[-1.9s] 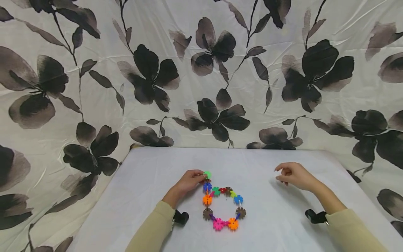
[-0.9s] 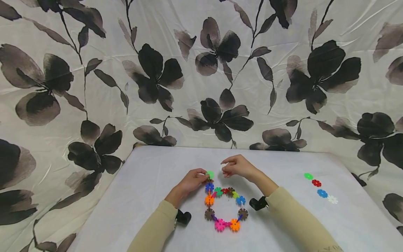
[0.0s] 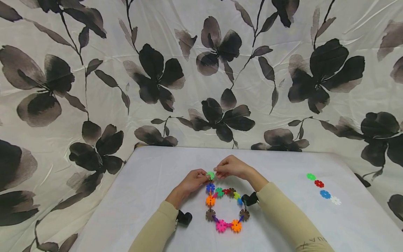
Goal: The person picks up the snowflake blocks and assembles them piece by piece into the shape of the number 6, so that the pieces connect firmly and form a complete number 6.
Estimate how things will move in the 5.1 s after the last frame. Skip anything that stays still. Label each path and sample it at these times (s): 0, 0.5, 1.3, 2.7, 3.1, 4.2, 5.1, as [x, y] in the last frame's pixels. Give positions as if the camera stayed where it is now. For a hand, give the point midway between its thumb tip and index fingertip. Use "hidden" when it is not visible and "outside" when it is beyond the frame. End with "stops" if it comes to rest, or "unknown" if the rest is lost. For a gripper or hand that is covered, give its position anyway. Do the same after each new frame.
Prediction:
green snowflake block: [311, 176] [311, 176] [311, 176] [311, 176] [307, 175] [250, 168] [220, 170]
right hand: [209, 170] [207, 171] [219, 168] [307, 175] [303, 175] [243, 165] [215, 167]

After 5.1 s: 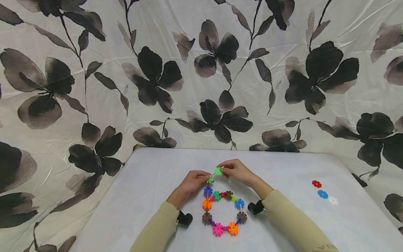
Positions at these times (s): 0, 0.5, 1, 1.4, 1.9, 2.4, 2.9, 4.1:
red snowflake block: [317, 183] [317, 183] [317, 183] [317, 183] [316, 183] [316, 183] [309, 181] [224, 174]
right hand: [214, 167] [211, 168] [213, 165] [247, 167] [293, 171] [311, 181] [301, 179] [221, 176]

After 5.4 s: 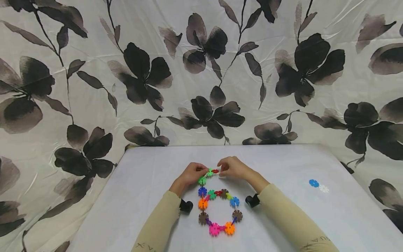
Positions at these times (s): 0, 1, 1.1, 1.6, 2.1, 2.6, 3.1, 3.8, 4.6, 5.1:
blue snowflake block: [314, 183] [314, 183] [314, 183] [316, 181] [289, 171] [256, 170] [236, 172] [223, 171] stops
right hand: [213, 171] [300, 174] [304, 177] [306, 181] [280, 171] [249, 171] [230, 173] [217, 172] [213, 173] [214, 173]

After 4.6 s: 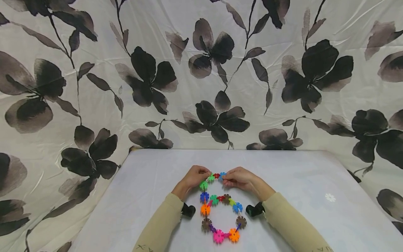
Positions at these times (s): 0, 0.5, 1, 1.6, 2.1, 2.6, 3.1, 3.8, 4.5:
white snowflake block: [330, 197] [330, 197] [330, 197] [330, 197] [330, 197] [330, 197] [319, 198] [254, 183] [232, 179]
right hand: [216, 177] [217, 177] [243, 180] [299, 183] [322, 195] [321, 195] [311, 194] [249, 182] [229, 178]

